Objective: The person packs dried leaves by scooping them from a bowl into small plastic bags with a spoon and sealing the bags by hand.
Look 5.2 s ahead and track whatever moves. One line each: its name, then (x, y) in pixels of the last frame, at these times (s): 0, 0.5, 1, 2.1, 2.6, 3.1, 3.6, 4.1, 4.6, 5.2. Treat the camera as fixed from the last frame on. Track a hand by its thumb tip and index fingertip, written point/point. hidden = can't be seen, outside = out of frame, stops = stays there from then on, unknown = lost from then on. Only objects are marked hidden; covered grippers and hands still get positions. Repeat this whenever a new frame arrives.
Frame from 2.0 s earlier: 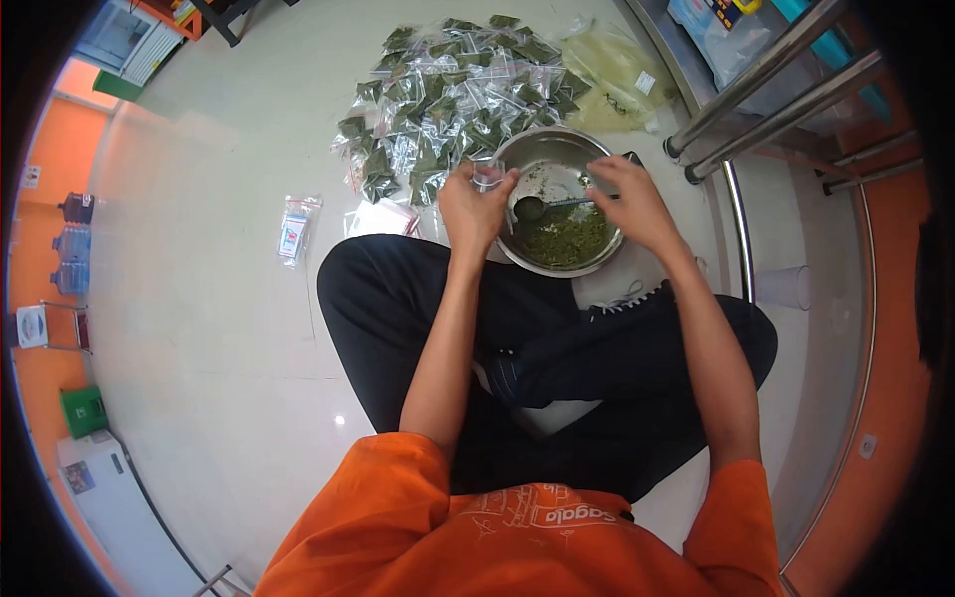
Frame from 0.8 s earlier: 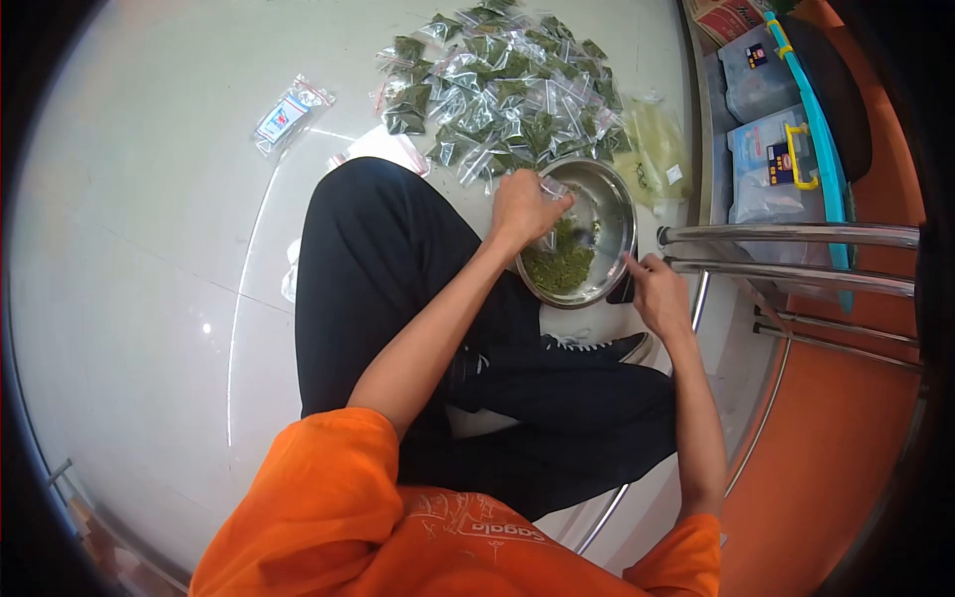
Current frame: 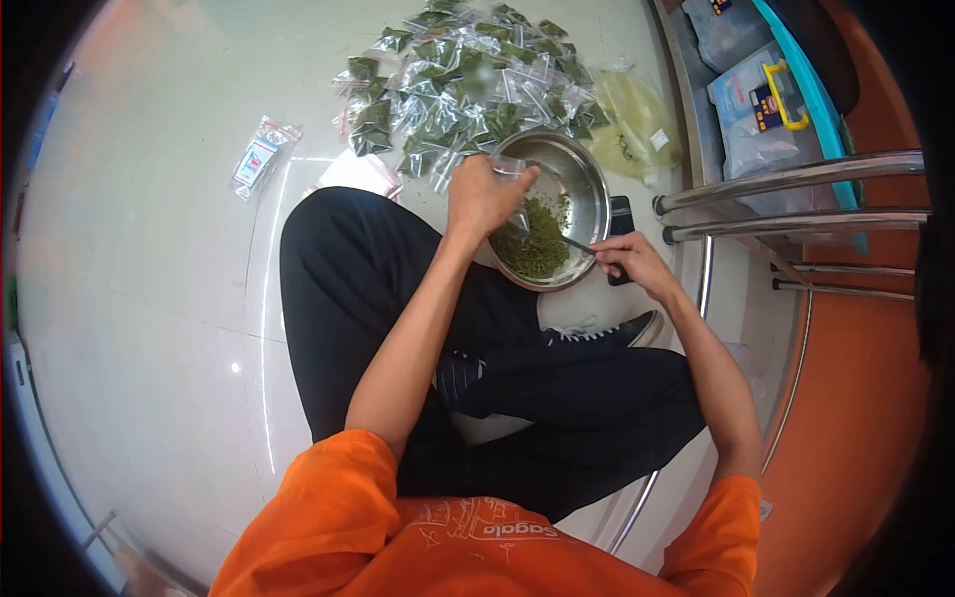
black long-handled spoon: (579, 246) (594, 245) (598, 243) (628, 229) (596, 231) (590, 228) (636, 209) (564, 242) stops
small clear zip bag: (512, 188) (510, 190) (511, 193) (563, 211) (567, 223) (564, 221) (552, 199) (592, 238) stops
left hand: (533, 173)/(505, 173) (534, 175)/(508, 178) (536, 179)/(508, 180) (562, 224)/(561, 192) (570, 240)/(576, 206) (589, 233)/(575, 205) (584, 210)/(556, 183) (607, 239)/(598, 221) (603, 236)/(599, 229) (604, 241)/(599, 237)
right hand: (599, 255)/(587, 253) (619, 257)/(614, 262) (623, 255)/(619, 262) (659, 241)/(659, 239) (633, 247)/(630, 241) (624, 255)/(612, 230) (669, 240)/(664, 226) (622, 240)/(619, 230) (618, 243)/(616, 236) (617, 243)/(615, 243)

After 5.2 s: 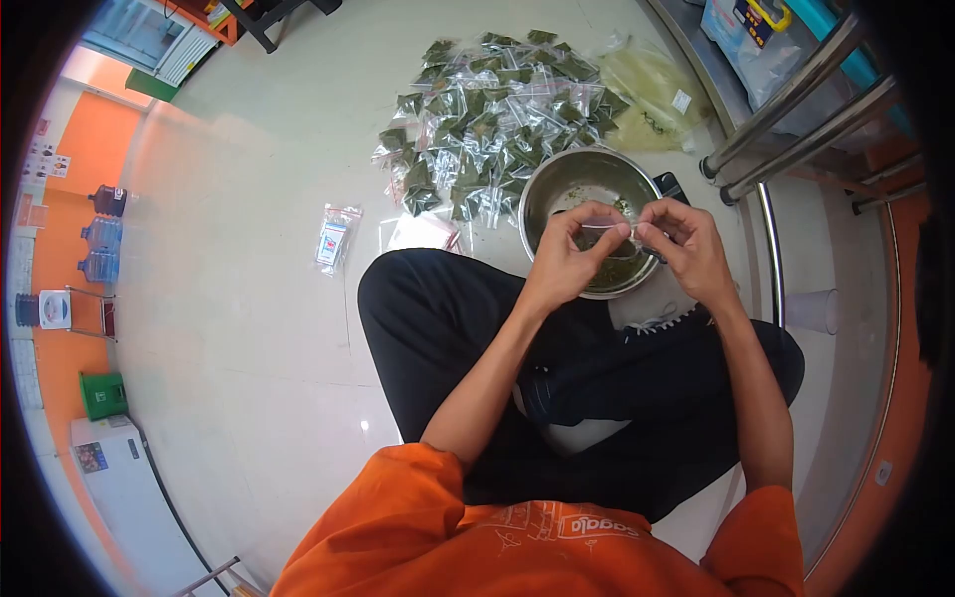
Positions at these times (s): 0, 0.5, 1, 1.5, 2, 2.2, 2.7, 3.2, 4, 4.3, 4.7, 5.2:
small clear zip bag: (613, 239) (615, 235) (616, 235) (618, 240) (625, 216) (586, 203) hidden hidden hidden hidden hidden hidden
small clear zip bag: hidden hidden hidden hidden hidden hidden (359, 276) (374, 259) (376, 196) (533, 197) (587, 240) (643, 235)
left hand: (626, 229)/(622, 227) (612, 218)/(614, 216) (612, 219)/(616, 220) (615, 229)/(611, 220) (603, 215)/(601, 207) (566, 208)/(563, 202) (389, 166)/(350, 160) (374, 169)/(351, 165) (383, 175)/(361, 174) (559, 189)/(564, 179) (608, 221)/(611, 215) (615, 232)/(615, 229)
right hand: (638, 228)/(639, 228) (639, 225)/(642, 225) (639, 230)/(639, 229) (632, 227)/(634, 225) (645, 223)/(645, 218) (614, 208)/(612, 205) (494, 115)/(496, 111) (410, 233)/(403, 216) (447, 164)/(448, 153) (620, 160)/(620, 130) (612, 241)/(616, 207) (640, 240)/(633, 230)

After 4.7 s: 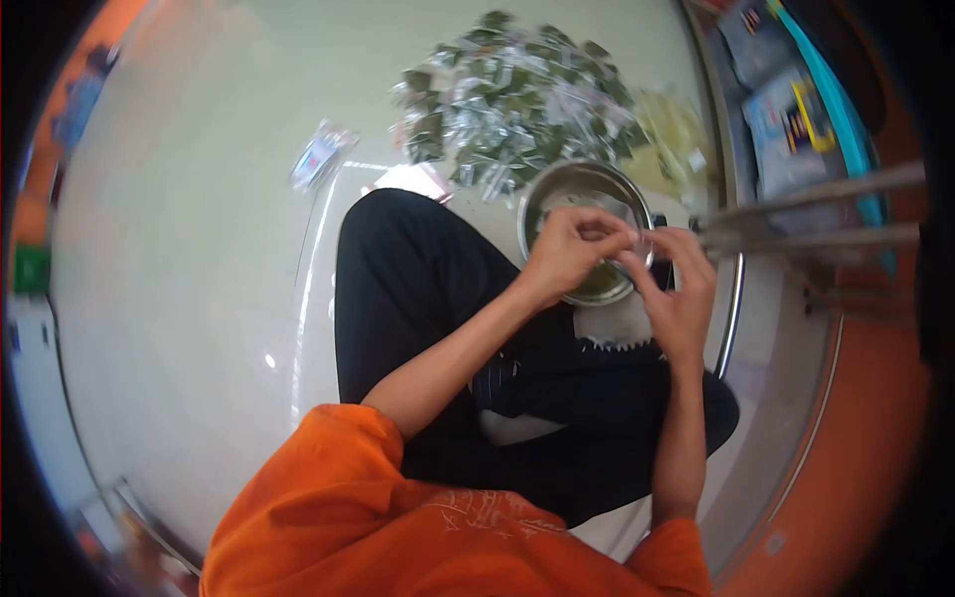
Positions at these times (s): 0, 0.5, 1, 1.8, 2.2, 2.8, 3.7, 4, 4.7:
black long-handled spoon: (598, 252) (598, 252) (598, 252) (598, 252) (598, 252) (590, 245) (627, 243) (625, 226) (617, 249)
small clear zip bag: (634, 248) (666, 262) (660, 251) (645, 261) (634, 267) (560, 203) stops
left hand: (630, 238)/(632, 234) (628, 249)/(627, 247) (635, 247)/(622, 263) (618, 271)/(595, 283) (602, 267)/(632, 241) (567, 192)/(540, 192) (586, 197)/(549, 206) stops
right hand: (631, 257)/(648, 229) (649, 264)/(643, 254) (643, 258)/(643, 258) (626, 263)/(621, 247) (604, 269)/(606, 253) (612, 253)/(617, 251) (654, 268)/(635, 247) (651, 252)/(635, 229) (655, 267)/(636, 249)

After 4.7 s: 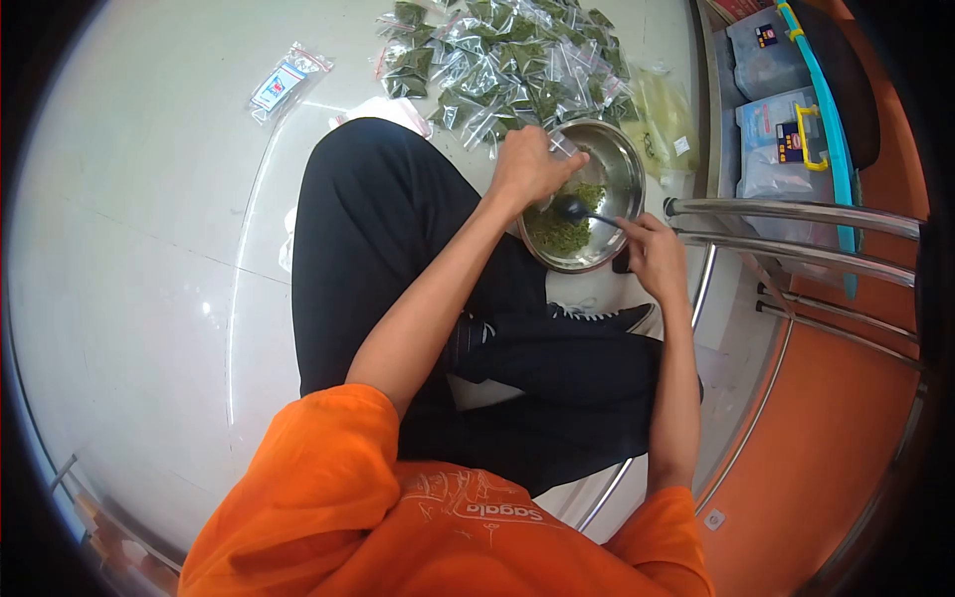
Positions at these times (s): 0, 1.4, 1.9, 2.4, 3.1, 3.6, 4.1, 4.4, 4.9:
black long-handled spoon: (601, 218) (611, 235) (612, 231) (641, 216) (613, 208) (664, 192) (584, 214) stops
small clear zip bag: (560, 160) (544, 161) (561, 148) (585, 171) (598, 197) (588, 164) (617, 207) (627, 212) (626, 210)
left hand: (585, 160)/(542, 160) (578, 152)/(531, 158) (583, 162)/(554, 140) (581, 181)/(572, 158) (600, 219)/(602, 187) (617, 188)/(595, 160) (632, 216)/(630, 185) (629, 195)/(631, 188) (628, 187)/(625, 186)
right hand: (637, 242)/(621, 221) (634, 243)/(630, 251) (636, 242)/(632, 251) (664, 229)/(659, 237) (644, 236)/(638, 221) (696, 226)/(698, 215) (641, 213)/(641, 200) (658, 207)/(650, 202) (652, 207)/(645, 207)

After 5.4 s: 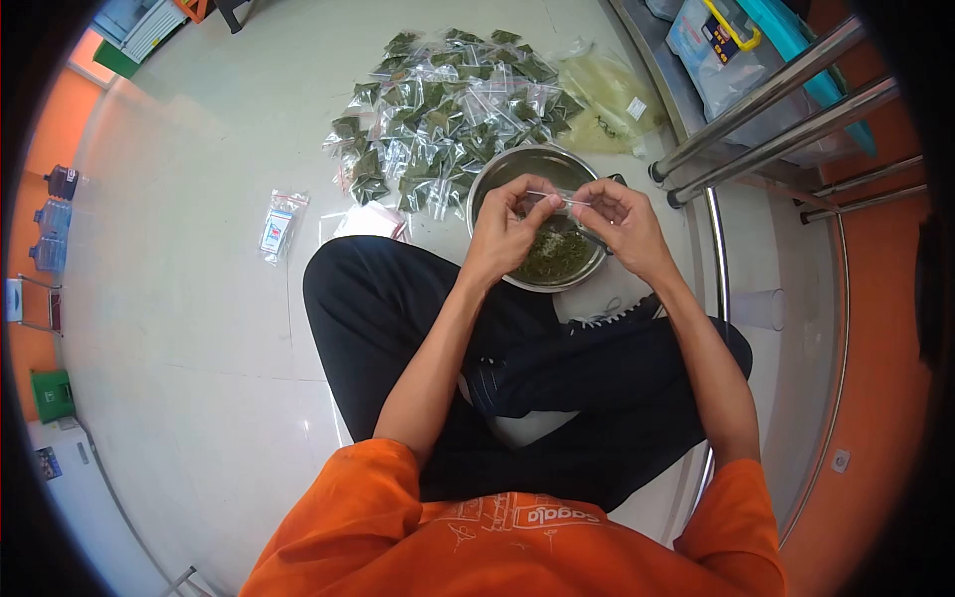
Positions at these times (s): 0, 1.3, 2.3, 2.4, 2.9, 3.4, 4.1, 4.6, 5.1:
small clear zip bag: hidden hidden (354, 232) (348, 231) (377, 148) (600, 229) (566, 221) (569, 208) (566, 203)
left hand: (560, 200)/(555, 198) (552, 196)/(552, 178) (557, 210)/(551, 171) (555, 207)/(551, 170) (455, 157)/(480, 142) (578, 221)/(583, 221) (563, 214)/(562, 217) (570, 213)/(568, 224) (561, 211)/(558, 235)
right hand: (578, 206)/(578, 205) (593, 192)/(588, 189) (352, 232)/(347, 216) (346, 224)/(345, 214) (392, 149)/(391, 145) (609, 214)/(616, 213) (576, 225)/(574, 209) (581, 219)/(579, 217) (577, 216)/(574, 221)

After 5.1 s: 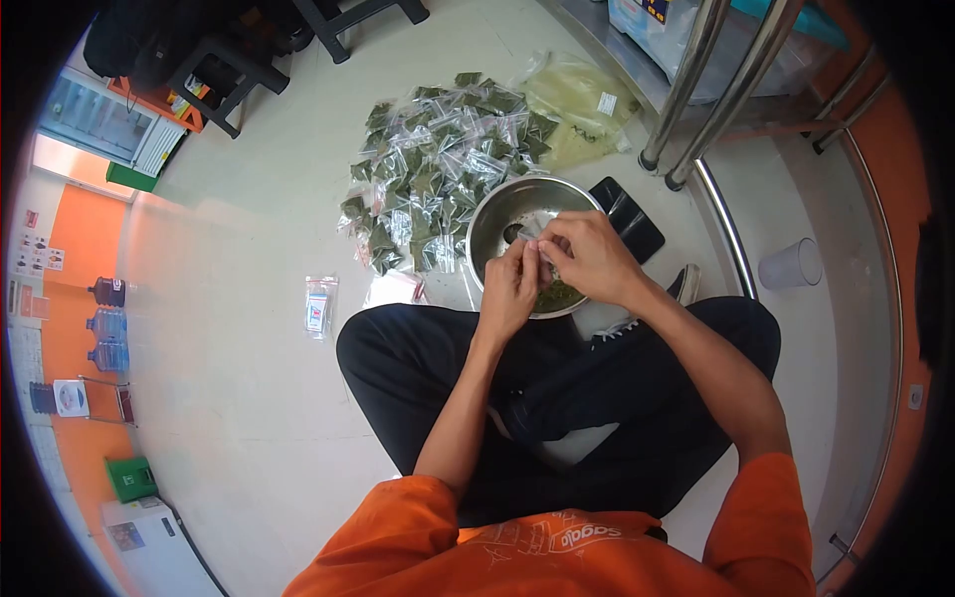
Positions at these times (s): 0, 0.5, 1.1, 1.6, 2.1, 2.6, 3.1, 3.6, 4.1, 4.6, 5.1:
black long-handled spoon: (555, 240) (555, 240) (555, 240) (555, 240) (547, 234) (569, 261) (561, 225) (579, 255) (589, 250) (564, 277) (588, 236)
steel bowl of dried leaves: (536, 245) (536, 245) (536, 245) (536, 245) (539, 247) (543, 244) (540, 247) (536, 248) (529, 244) (512, 245) (524, 240)
small clear zip bag: (536, 233) (538, 243) (535, 238) (537, 256) (489, 254) (492, 239) (492, 229) (487, 229) (486, 230) (474, 232) (468, 236)
left hand: (535, 242)/(541, 264) (539, 247)/(541, 274) (554, 270)/(534, 234) (539, 262)/(537, 237) (494, 232)/(484, 250) (498, 226)/(488, 248) (500, 223)/(490, 240) (495, 221)/(489, 231) (490, 220)/(482, 232) (479, 216)/(466, 234) (479, 214)/(478, 243)
right hand: (546, 244)/(548, 248) (554, 230)/(551, 218) (551, 250)/(541, 234) (533, 269)/(532, 263) (565, 248)/(563, 239) (602, 259)/(574, 254) (591, 235)/(560, 228) (606, 243)/(580, 241) (615, 255)/(593, 244) (558, 277)/(546, 275) (609, 236)/(610, 240)

